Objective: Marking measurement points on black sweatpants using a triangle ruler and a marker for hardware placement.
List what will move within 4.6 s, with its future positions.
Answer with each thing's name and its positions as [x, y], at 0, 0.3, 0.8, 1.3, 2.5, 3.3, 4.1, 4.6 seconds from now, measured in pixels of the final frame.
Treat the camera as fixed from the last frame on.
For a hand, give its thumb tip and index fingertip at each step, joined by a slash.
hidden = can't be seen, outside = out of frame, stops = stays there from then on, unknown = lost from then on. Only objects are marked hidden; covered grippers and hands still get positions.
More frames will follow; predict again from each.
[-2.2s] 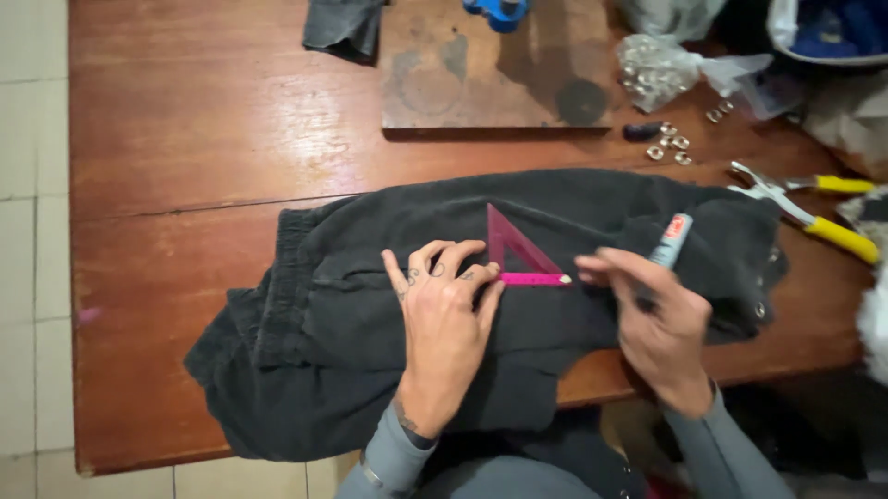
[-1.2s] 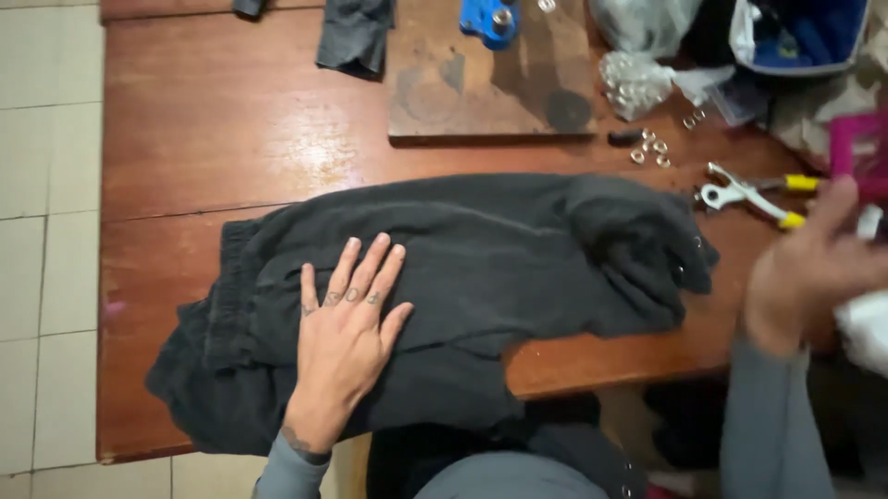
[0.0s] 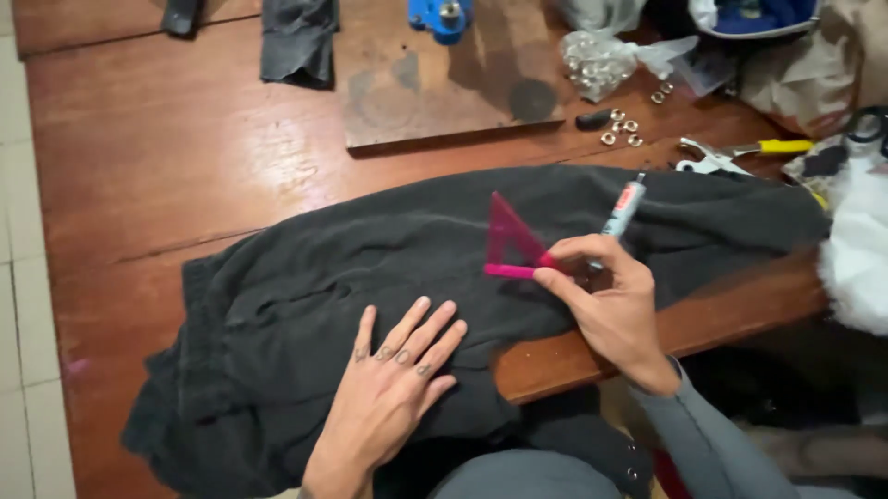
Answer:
pink triangle ruler: [516, 248] [510, 251] [458, 265] [452, 268] stops
black marker with white barrel: [619, 219] [610, 226] [541, 236] [534, 253] [524, 263] [534, 253] [543, 307] [526, 310]
left hand: [454, 383]/[465, 324] [449, 376]/[452, 327] [423, 329]/[433, 294] [421, 332]/[433, 297] [421, 337]/[437, 295] [429, 333]/[442, 289] [450, 329]/[454, 295] [452, 329]/[455, 298]
right hand: [541, 275]/[555, 255] [531, 281]/[545, 263] [483, 288]/[489, 271] [483, 291]/[482, 270] [485, 298]/[480, 275] [486, 292]/[488, 266] [537, 301]/[538, 290] [517, 307]/[521, 293]

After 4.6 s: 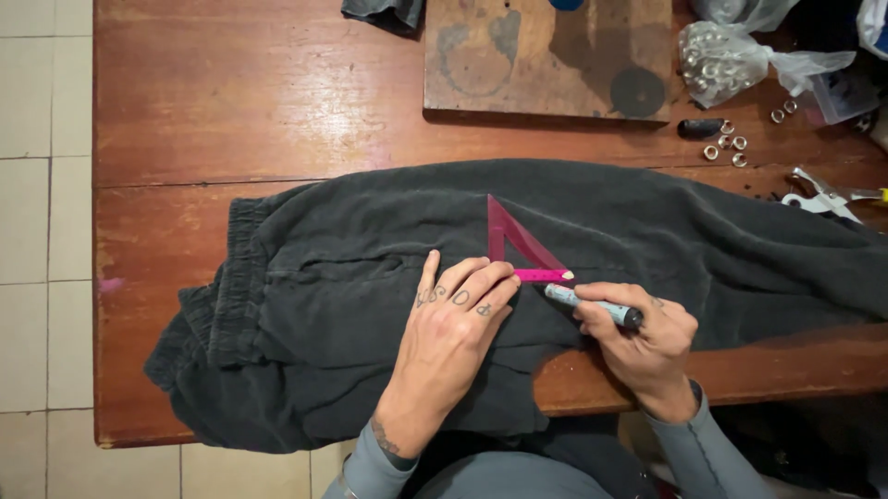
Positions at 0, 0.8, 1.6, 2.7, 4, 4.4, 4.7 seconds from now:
black marker with white barrel: [590, 305] [685, 297] [348, 329] [475, 329] [519, 350] [554, 343] [531, 357]
black sweatpants: [459, 277] [459, 277] [478, 269] [482, 267] [466, 284] [460, 283] [474, 278]
left hand: [508, 313]/[517, 282] [349, 312]/[338, 280] [318, 335]/[285, 303] [313, 331]/[283, 300] [381, 314]/[333, 254] [377, 317]/[328, 260] [377, 331]/[341, 288]
right hand: [580, 300]/[587, 287] [675, 338]/[680, 313] [357, 374]/[336, 338] [464, 356]/[468, 323] [508, 364]/[512, 340] [538, 358]/[547, 335] [523, 365]/[540, 338]

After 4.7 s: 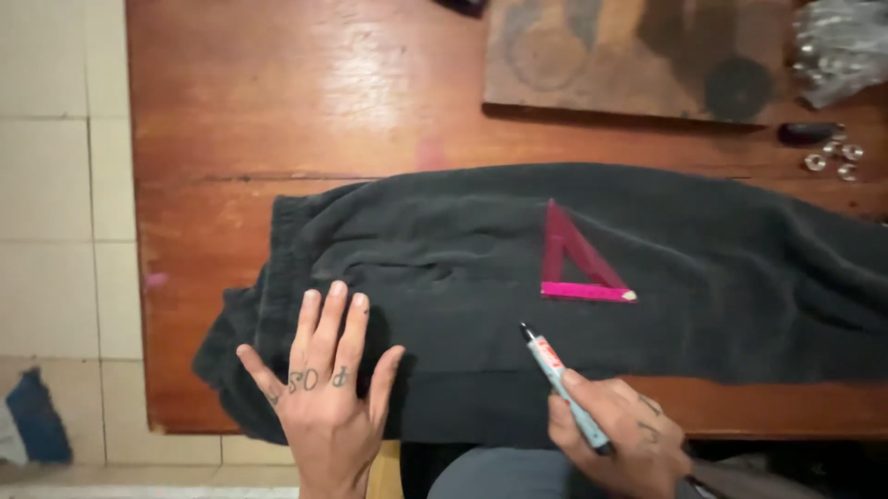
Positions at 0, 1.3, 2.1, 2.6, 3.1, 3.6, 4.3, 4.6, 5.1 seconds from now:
pink triangle ruler: [576, 265] [576, 265] [575, 263] [569, 265] [569, 265] [705, 213] [666, 295] [647, 297] [623, 288]
black marker with white barrel: [565, 387] [846, 340] [653, 248] [704, 194] [743, 191] [866, 182] [770, 266] [749, 258] [734, 284]
left hand: [397, 345]/[359, 299] [349, 353]/[324, 323] [503, 372]/[507, 333] [552, 394]/[572, 349] [563, 402]/[580, 351] [492, 325]/[499, 253] [606, 437]/[634, 397] [605, 428]/[626, 385] [609, 432]/[625, 383]
right hand: [555, 392]/[577, 369] [746, 345]/[769, 327] [632, 274]/[636, 253] [625, 240]/[660, 222] [648, 222]/[693, 201] [711, 227]/[799, 206] [700, 300]/[742, 272] [680, 304]/[708, 273] [659, 313]/[687, 289]

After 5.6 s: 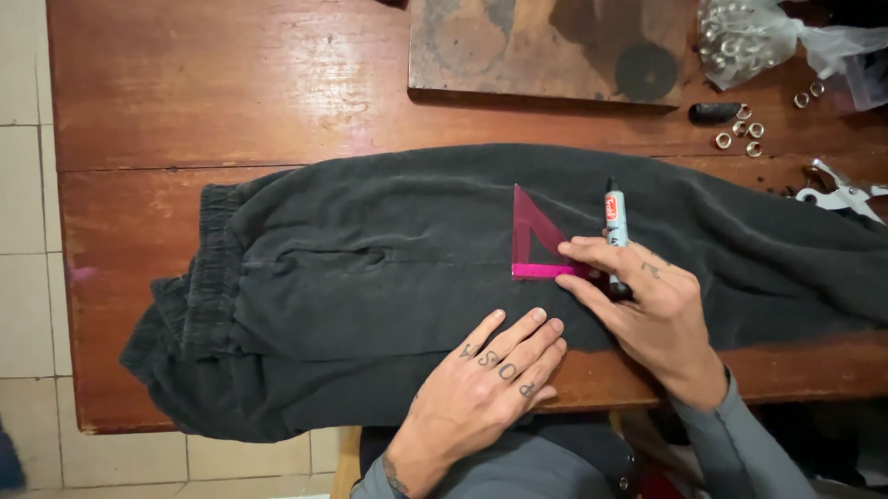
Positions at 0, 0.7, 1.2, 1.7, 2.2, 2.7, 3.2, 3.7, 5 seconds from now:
pink triangle ruler: [542, 247] [546, 250] [543, 247] [540, 251] [541, 252] [541, 252] [540, 249] [546, 251] [578, 255]
black marker with white barrel: [616, 233] [620, 234] [615, 228] [614, 231] [655, 247] [629, 327] [612, 320] [737, 278] [679, 217]
left hand: [552, 392]/[559, 343] [551, 394]/[560, 345] [553, 396]/[562, 345] [547, 373]/[553, 321] [517, 330]/[527, 282] [516, 327]/[526, 280] [517, 325]/[524, 280] [519, 324]/[532, 277] [536, 366]/[561, 330]
right hand: [563, 278]/[575, 247] [563, 281]/[578, 241] [561, 277]/[576, 235] [559, 282]/[573, 242] [600, 281]/[613, 257] [631, 314]/[628, 301] [601, 311]/[603, 295] [671, 303]/[672, 283] [596, 267]/[620, 224]

